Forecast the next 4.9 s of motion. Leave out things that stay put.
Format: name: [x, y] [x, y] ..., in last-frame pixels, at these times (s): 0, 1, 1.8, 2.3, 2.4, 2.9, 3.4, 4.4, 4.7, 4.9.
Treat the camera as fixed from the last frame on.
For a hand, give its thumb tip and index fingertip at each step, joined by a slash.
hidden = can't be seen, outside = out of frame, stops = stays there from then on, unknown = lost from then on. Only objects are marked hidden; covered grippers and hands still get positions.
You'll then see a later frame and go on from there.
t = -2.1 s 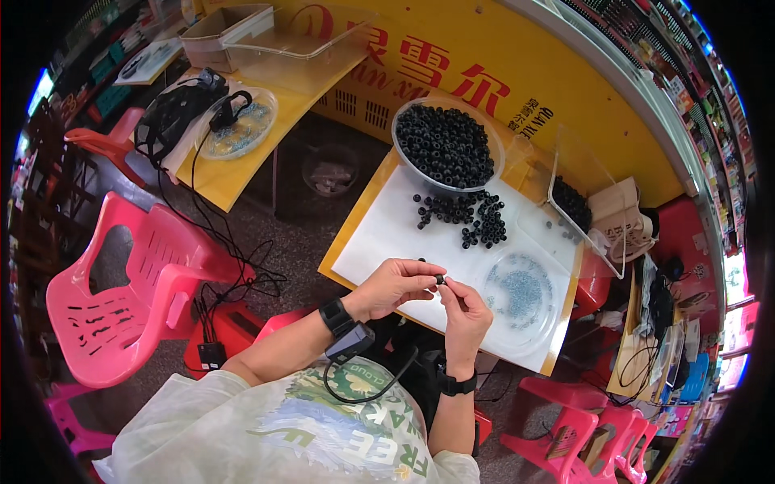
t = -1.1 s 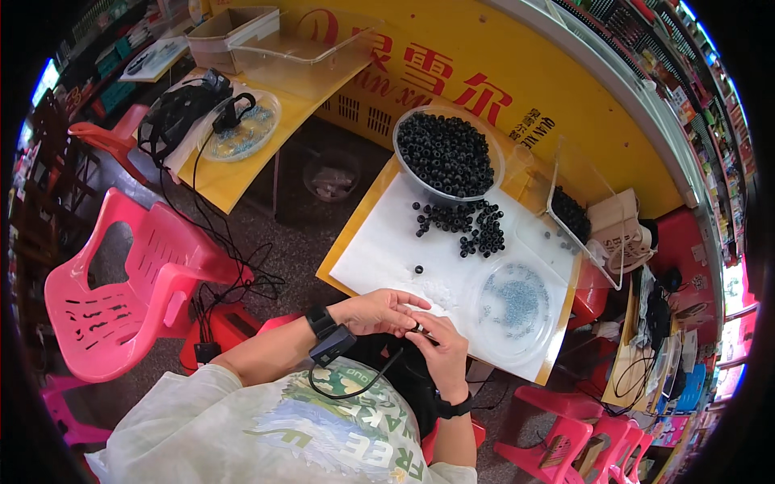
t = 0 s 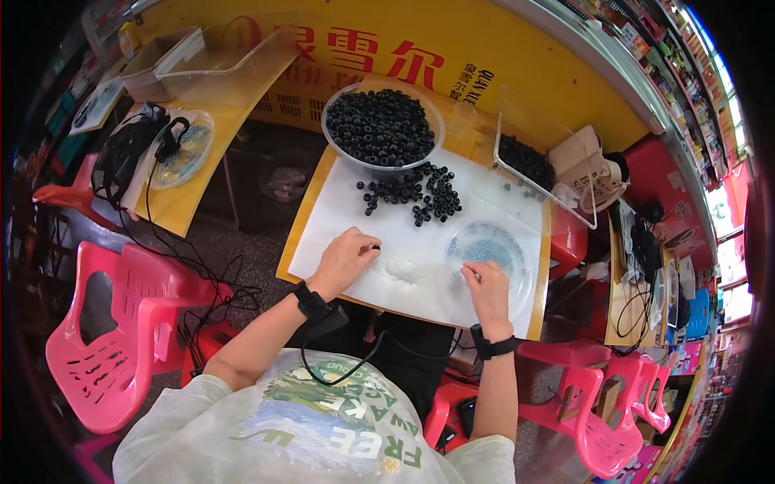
black plastic bead: [375, 247] [386, 257] [384, 259] [374, 252] [375, 251] [378, 250] [380, 255] [384, 275] [490, 171] hidden
left hand: [375, 254]/[376, 244] [382, 262]/[389, 254] [377, 259]/[383, 254] [368, 253]/[373, 246] [368, 252]/[373, 246] [371, 251]/[377, 245] [374, 256]/[381, 248] [380, 270]/[394, 256] [369, 253]/[385, 252] [365, 255]/[382, 253]
right hand: [465, 272]/[468, 269] [454, 265]/[456, 261] [390, 270]/[390, 260] [397, 203]/[399, 199] [395, 202]/[396, 197] [391, 256]/[391, 246] [385, 267]/[390, 260] [384, 284]/[383, 265] [494, 181]/[493, 164] [468, 175]/[469, 167]

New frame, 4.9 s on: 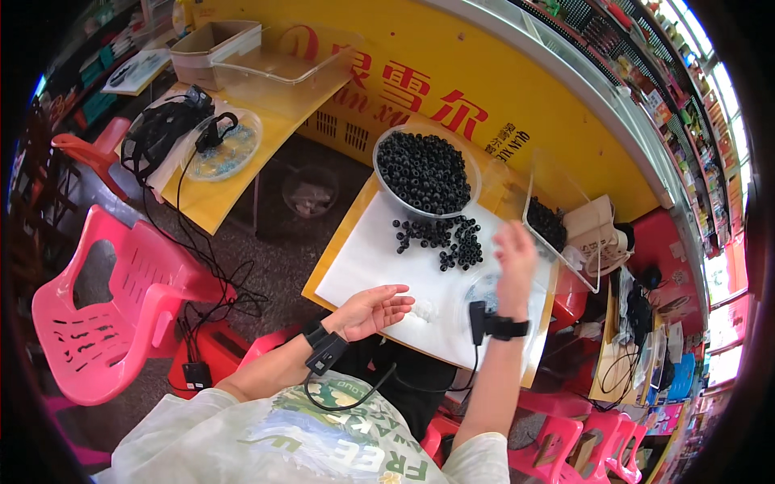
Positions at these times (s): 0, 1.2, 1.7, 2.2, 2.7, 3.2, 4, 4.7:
black plastic bead: hidden [400, 308] [402, 312] [396, 309] [395, 306] hidden hidden [424, 310]
left hand: [391, 289]/[405, 289] [394, 301]/[402, 298] [392, 308]/[396, 304] [390, 307]/[395, 302] [391, 303]/[396, 299] [431, 310]/[438, 304] [431, 292]/[428, 290] [419, 307]/[429, 301]
right hand: [498, 233]/[499, 225] [406, 315]/[408, 304] [405, 318]/[409, 309] [418, 318]/[422, 310] [479, 314]/[481, 311] [460, 315]/[457, 306] [461, 317]/[465, 311] [443, 320]/[445, 314]

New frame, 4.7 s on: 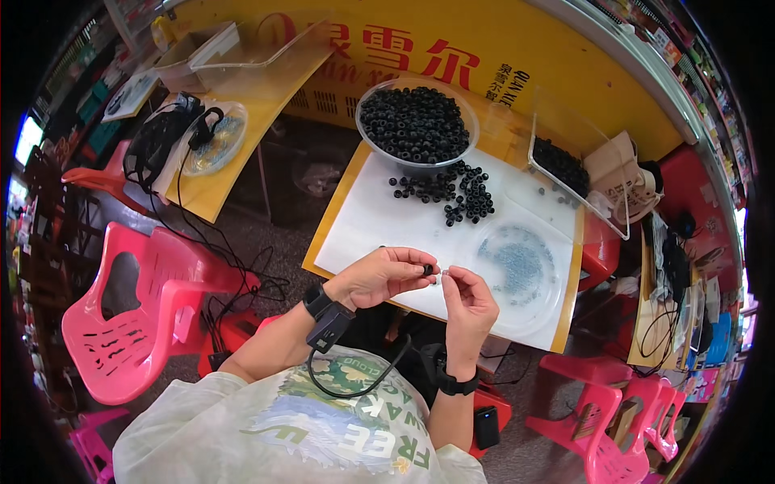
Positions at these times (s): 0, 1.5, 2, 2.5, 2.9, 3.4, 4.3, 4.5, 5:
black plastic bead: [427, 270] [422, 275] [424, 274] [424, 275] [423, 279] [419, 292] [549, 176] hidden hidden
left hand: [420, 267]/[433, 259] [412, 274]/[419, 268] [414, 274]/[420, 267] [415, 274]/[422, 266] [416, 278]/[421, 270] [413, 291]/[431, 270] [380, 243]/[383, 241] [384, 250]/[385, 243] [389, 252]/[391, 245]
right hand: [448, 280]/[450, 272] [442, 281]/[441, 272] [432, 283]/[433, 274] [428, 285]/[430, 276] [428, 287]/[430, 280] [417, 303]/[417, 284] [540, 198]/[538, 181] [482, 217]/[483, 204] [447, 230]/[449, 219]

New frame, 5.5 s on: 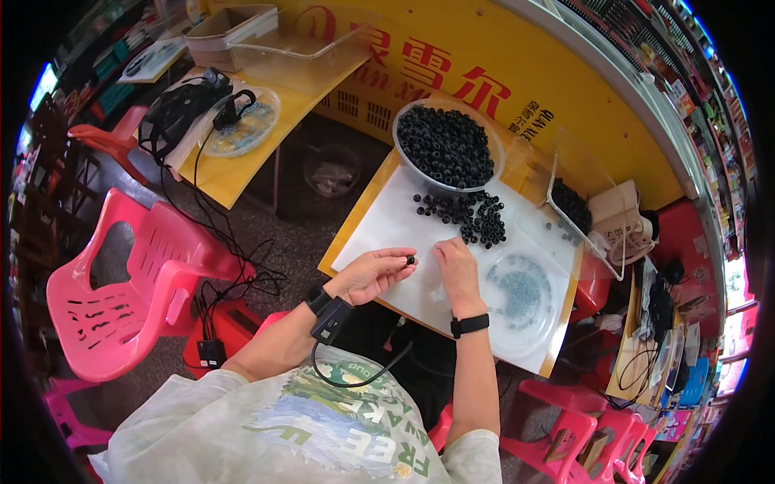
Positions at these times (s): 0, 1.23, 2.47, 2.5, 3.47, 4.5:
black plastic bead: [411, 259] [409, 256] [428, 269] [428, 269] [429, 279] hidden
left hand: [403, 259]/[412, 252] [401, 257]/[406, 250] [419, 268]/[426, 260] [418, 268]/[426, 260] [421, 277]/[429, 270] [416, 277]/[428, 280]
right hand: [438, 252]/[439, 246] [443, 234]/[443, 225] [434, 282]/[437, 267] [435, 282]/[437, 267] [430, 291]/[435, 280] [556, 229]/[550, 215]

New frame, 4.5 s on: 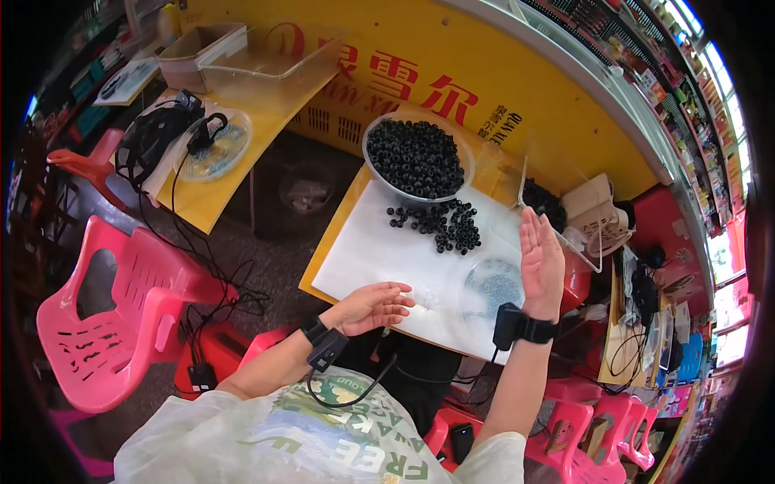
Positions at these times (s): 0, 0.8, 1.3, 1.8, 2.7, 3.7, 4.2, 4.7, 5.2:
black plastic bead: hidden [420, 275] [402, 292] [407, 296] [435, 301] [398, 286] [401, 284] [409, 279] [414, 284]
left hand: [397, 289]/[408, 291] [404, 282]/[410, 276] [397, 291]/[402, 286] [402, 297]/[410, 290] [427, 299]/[435, 291] [391, 286]/[395, 279] [393, 285]/[398, 279] [401, 281]/[407, 273] [406, 284]/[412, 275]
right hand: [531, 232]/[525, 219] [426, 282]/[426, 273] [468, 319]/[470, 314] [484, 322]/[486, 316] [447, 307]/[449, 298] [429, 255]/[449, 229] [440, 250]/[444, 247] [429, 280]/[429, 274] [423, 292]/[424, 283]

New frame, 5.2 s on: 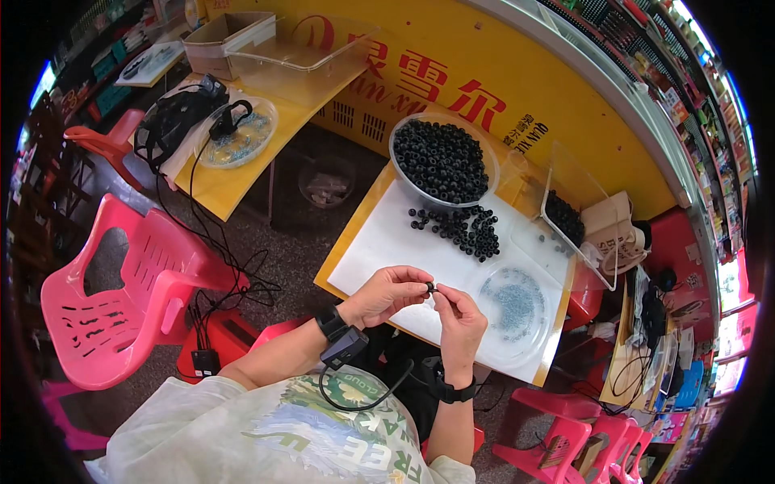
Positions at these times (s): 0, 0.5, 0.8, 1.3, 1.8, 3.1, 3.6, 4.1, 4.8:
black plastic bead: [430, 288] [427, 294] [421, 309] [420, 313] hidden hidden hidden hidden hidden
left hand: [422, 287]/[429, 279] [422, 292]/[432, 283] [420, 305]/[435, 288] [411, 303]/[428, 298] [404, 275]/[421, 279] [416, 301]/[425, 296] stops
right hand: [438, 296]/[440, 287] [428, 306]/[434, 293] [417, 317]/[423, 296] [414, 315]/[419, 300] [493, 242]/[494, 233] [491, 331]/[496, 321] [503, 331]/[506, 325] [506, 338]/[509, 330] [516, 343]/[518, 336]

